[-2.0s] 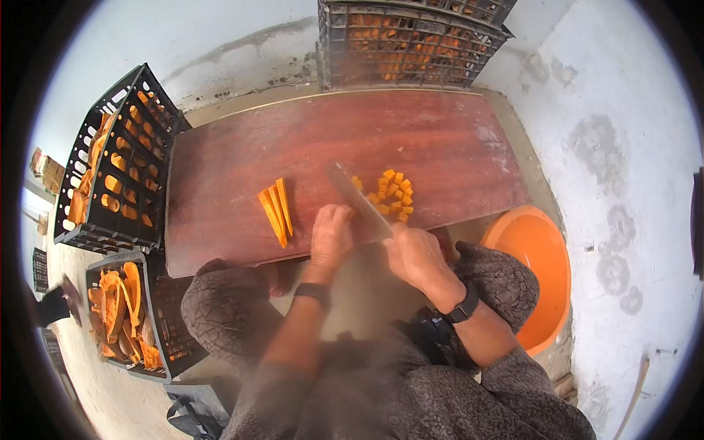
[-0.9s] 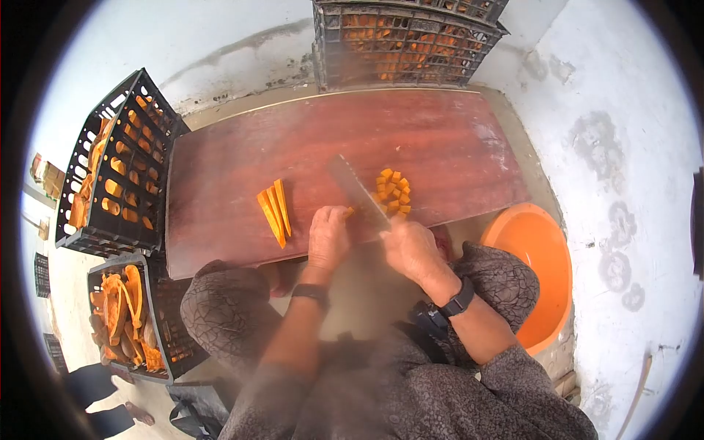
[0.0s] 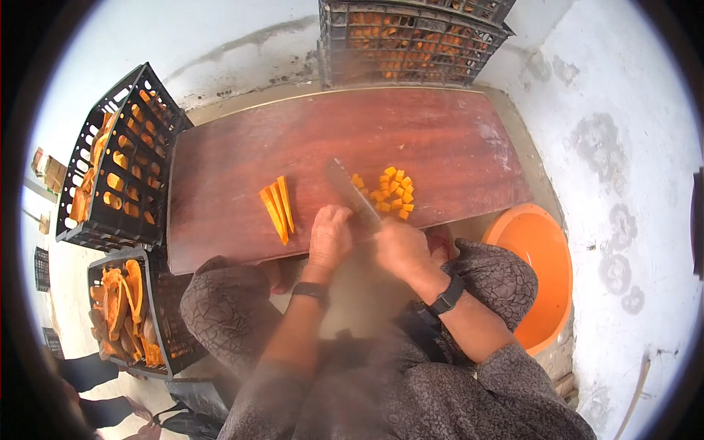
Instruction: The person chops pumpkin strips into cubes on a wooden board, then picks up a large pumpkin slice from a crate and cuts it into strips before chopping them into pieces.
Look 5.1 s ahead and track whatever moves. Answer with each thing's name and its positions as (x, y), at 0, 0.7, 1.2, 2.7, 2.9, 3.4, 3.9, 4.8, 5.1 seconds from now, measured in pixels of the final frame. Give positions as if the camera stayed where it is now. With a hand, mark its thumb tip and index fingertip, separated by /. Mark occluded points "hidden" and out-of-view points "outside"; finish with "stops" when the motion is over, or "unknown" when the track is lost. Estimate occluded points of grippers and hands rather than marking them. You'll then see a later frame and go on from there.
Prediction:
steel cleaver: (352, 192) (354, 206) (353, 195) (362, 199) (358, 203) (363, 202) (363, 198) (363, 198) (361, 192)
pumpkin strip: (286, 202) (286, 202) (286, 202) (286, 202) (288, 179) (303, 187) (343, 207) (353, 204) (353, 209)
left hand: (342, 223)/(349, 213) (338, 222)/(342, 214) (341, 224)/(345, 213) (299, 204)/(283, 191) (297, 205)/(283, 191) (301, 209)/(296, 193) (324, 221)/(325, 187) (330, 219)/(335, 200) (338, 221)/(344, 205)
right hand: (382, 239)/(385, 235) (385, 250)/(396, 247) (378, 239)/(386, 235) (387, 243)/(400, 241) (384, 245)/(396, 243) (387, 243)/(397, 241) (387, 242)/(399, 240) stops

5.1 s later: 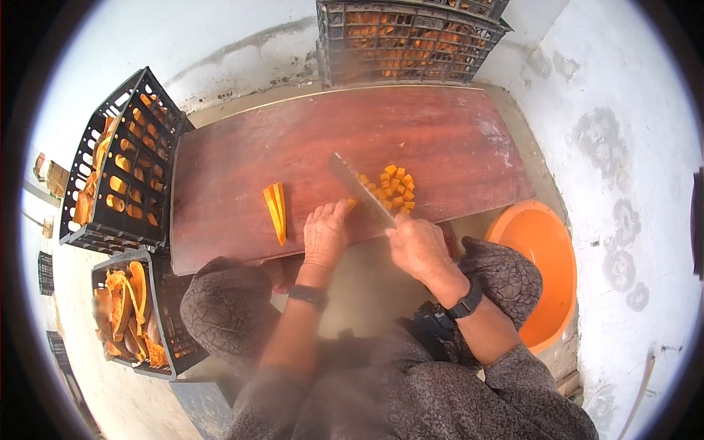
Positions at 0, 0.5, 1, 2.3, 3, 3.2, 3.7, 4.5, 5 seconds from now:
steel cleaver: (361, 190) (356, 199) (347, 195) (348, 200) (354, 188) (358, 188) (358, 201) (355, 186) (357, 201)
right hand: (391, 232)/(403, 233) (389, 239)/(399, 237) (386, 236)/(385, 232) (387, 243)/(387, 242) (384, 233)/(386, 231) (388, 230)/(393, 230) (390, 243)/(400, 243) (383, 231)/(387, 231) (389, 242)/(400, 241)

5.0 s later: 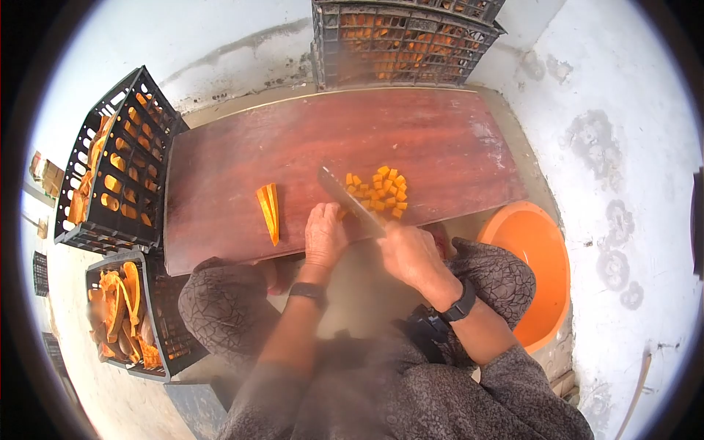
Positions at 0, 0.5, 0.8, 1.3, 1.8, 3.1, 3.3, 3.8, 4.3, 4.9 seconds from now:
steel cleaver: (350, 201) (342, 205) (340, 195) (348, 193) (345, 207) (342, 206) (338, 207) (341, 196) (338, 209) (340, 212)
pumpkin strip: (342, 213) (342, 213) (342, 212) (342, 212) hidden hidden hidden hidden (328, 220) (331, 219)
left hand: (336, 220)/(338, 210) (335, 220)/(335, 216) (335, 221)/(338, 214) (336, 220)/(341, 212) (335, 222)/(338, 218) (332, 222)/(334, 217) (331, 223)/(332, 219) (330, 227)/(335, 218) (325, 229)/(321, 215) (327, 229)/(327, 222)
right hand: (381, 242)/(393, 241) (382, 249)/(383, 246) (372, 239)/(374, 237) (379, 236)/(390, 236) (384, 253)/(383, 249) (377, 251)/(381, 247) (377, 252)/(376, 248) (372, 239)/(377, 238) (374, 248)/(380, 246) (378, 250)/(382, 247)

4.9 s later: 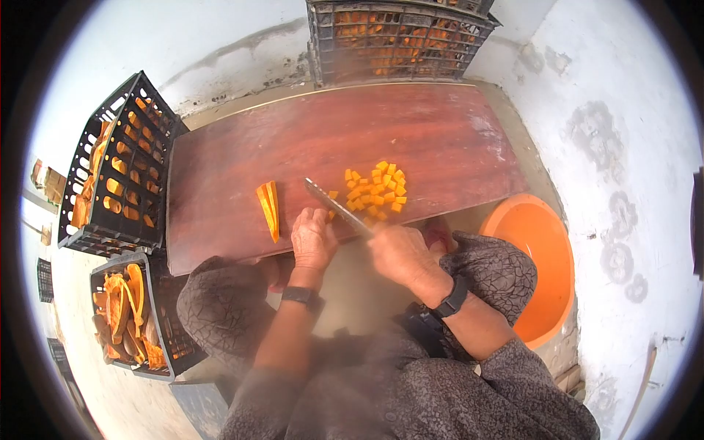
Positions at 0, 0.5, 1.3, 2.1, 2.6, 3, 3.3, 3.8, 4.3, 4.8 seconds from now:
steel cleaver: (338, 207) (335, 199) (361, 180) (372, 189) (404, 159) (373, 177) (377, 176) (358, 186) stops
pile of pumpkin cubes: (377, 189) (377, 189) (377, 189) (393, 179) (416, 164) (410, 167) stops
pumpkin strip: (274, 209) (274, 209) (274, 209) (274, 209) (274, 209) (271, 194) (286, 197) (322, 199) stops
pumpkin strip: (267, 213) (267, 213) (267, 213) (267, 213) (267, 213) (262, 196) (275, 196) (305, 198) (300, 201) (294, 204)
left hand: (326, 225)/(326, 218) (325, 221)/(329, 212) (336, 216)/(340, 205) (332, 207)/(332, 198) (316, 209)/(315, 198) (267, 206)/(256, 192) (280, 207)/(268, 192) (307, 210)/(298, 184) (322, 206)/(318, 195) (320, 221)/(318, 210)
right hand: (377, 244)/(381, 241) (371, 241)/(372, 238) (385, 222)/(393, 219) (401, 227)/(408, 223) (420, 196)/(428, 192) (397, 208)/(403, 206) (400, 211)/(407, 210) (384, 224)/(392, 225) stops

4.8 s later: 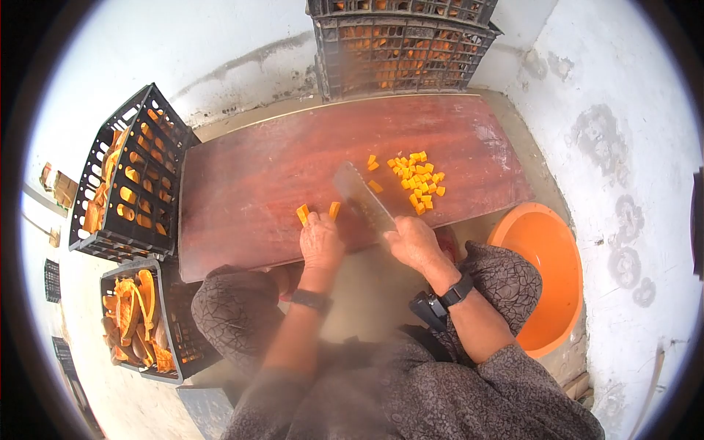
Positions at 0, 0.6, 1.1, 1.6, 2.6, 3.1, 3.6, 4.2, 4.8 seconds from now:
pumpkin strip: (333, 211) (342, 208) (348, 211) (349, 212) (354, 209) (356, 208) (353, 209) (353, 209) hidden
pumpkin strip: (304, 216) (299, 215) (302, 217) (294, 228) (292, 234) stops
left hand: (329, 232)/(326, 221) (331, 226)/(332, 221) (338, 229)/(340, 212) (338, 229)/(339, 211) (347, 220)/(347, 209) stops

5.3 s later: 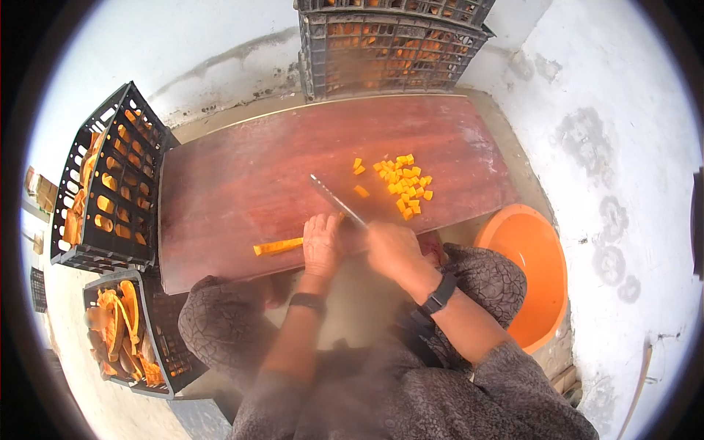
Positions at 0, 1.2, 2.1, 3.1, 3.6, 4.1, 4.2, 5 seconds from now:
steel cleaver: (339, 202) (336, 218) (344, 218) (349, 195) (345, 221) (329, 213) (333, 208) (343, 220)
right hand: (377, 243)/(376, 241) (380, 257)/(379, 254) (379, 254)/(388, 253) (376, 236)/(381, 237) (379, 259)/(388, 258) (369, 251)/(370, 251) (368, 245)/(370, 246) (381, 261)/(384, 258)

